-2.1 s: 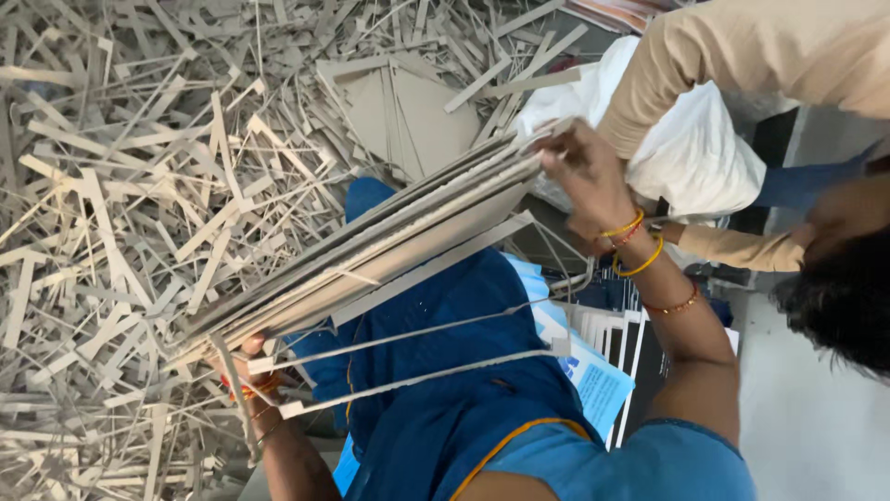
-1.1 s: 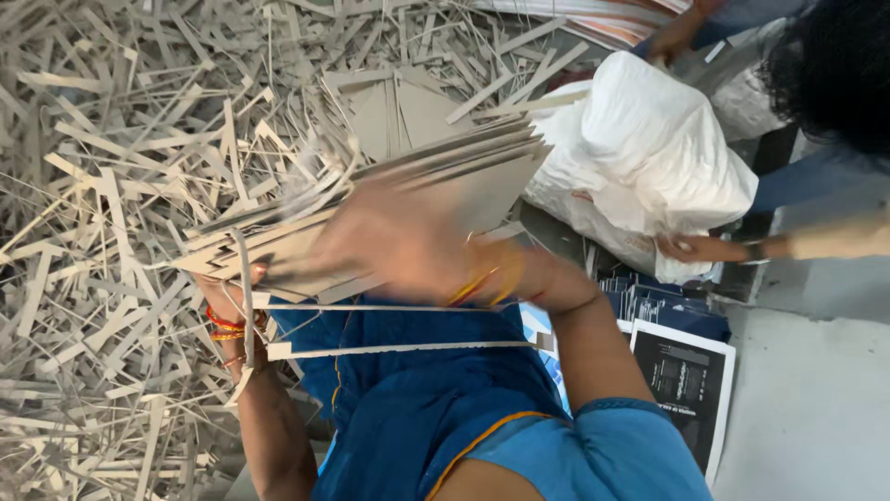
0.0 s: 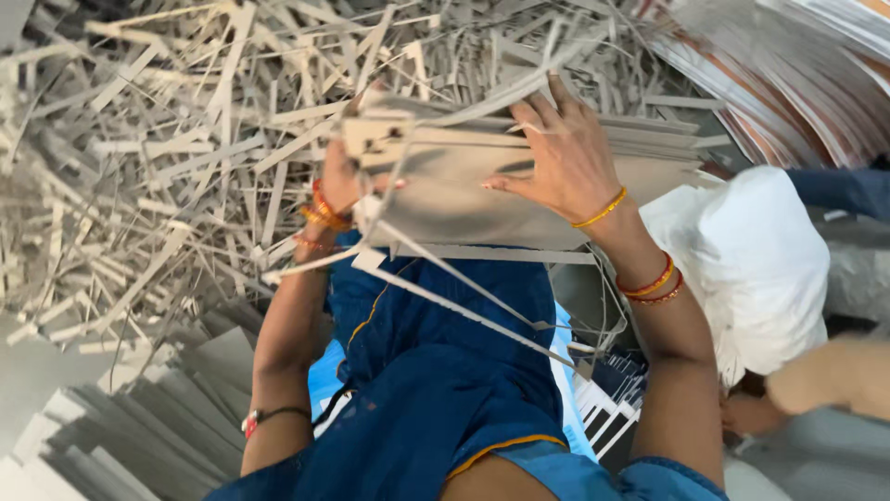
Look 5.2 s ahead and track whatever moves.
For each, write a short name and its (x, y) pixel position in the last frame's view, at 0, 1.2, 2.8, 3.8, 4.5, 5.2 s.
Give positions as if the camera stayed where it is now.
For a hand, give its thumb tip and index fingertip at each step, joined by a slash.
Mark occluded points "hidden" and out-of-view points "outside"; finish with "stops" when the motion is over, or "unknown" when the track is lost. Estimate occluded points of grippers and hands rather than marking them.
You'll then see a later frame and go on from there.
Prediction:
stack of grey-brown cardboard sheets: (508, 178) (502, 180) (532, 98) (468, 170) (470, 173) (442, 166)
left hand: (400, 190)/(369, 111) (385, 104)/(386, 103) (440, 187)/(439, 163) (386, 187)/(353, 151) (386, 207)/(373, 189) (351, 203)/(343, 185)
right hand: (481, 192)/(511, 104) (525, 187)/(563, 138) (669, 126)/(687, 65) (505, 199)/(522, 107) (655, 178)/(628, 91) (684, 233)/(733, 139)

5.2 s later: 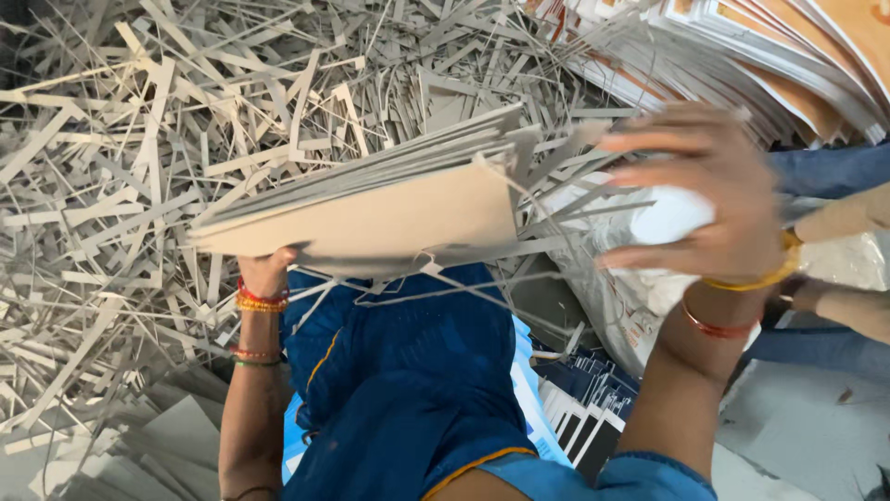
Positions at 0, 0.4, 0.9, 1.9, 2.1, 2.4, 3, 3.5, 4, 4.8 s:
stack of grey-brown cardboard sheets: (382, 202) (384, 222) (351, 191) (390, 208) (368, 221) (361, 233) (342, 230) (318, 204) (312, 192) (389, 220)
left hand: (294, 251)/(285, 233) (299, 254)/(282, 223) (262, 246)/(261, 219) (291, 251)/(282, 212) (276, 260)/(267, 220) (290, 252)/(269, 229) (238, 272)/(239, 229) (217, 237)/(227, 207) (200, 259)/(209, 203) (219, 269)/(85, 239)
right hand: (591, 257)/(614, 172) (540, 211)/(549, 182) (613, 152)/(632, 130) (547, 166)/(509, 129) (513, 177)/(513, 157) (495, 181)/(498, 165) (476, 224)/(478, 186) (535, 212)/(532, 195) (420, 207)/(433, 162) (392, 217)/(406, 175)

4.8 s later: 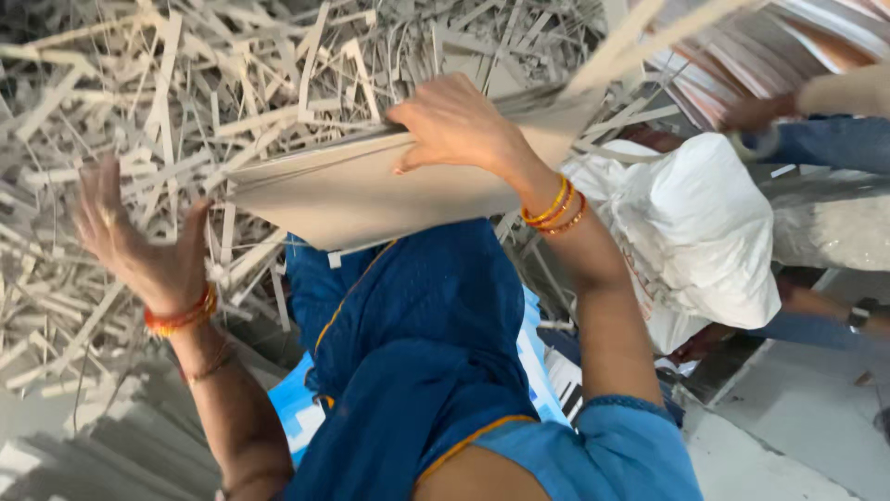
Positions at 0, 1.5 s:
stack of grey-brown cardboard sheets: (396, 178) (421, 173)
left hand: (225, 223)/(90, 187) (324, 240)/(278, 162)
right hand: (400, 175)/(415, 131) (492, 152)/(491, 100)

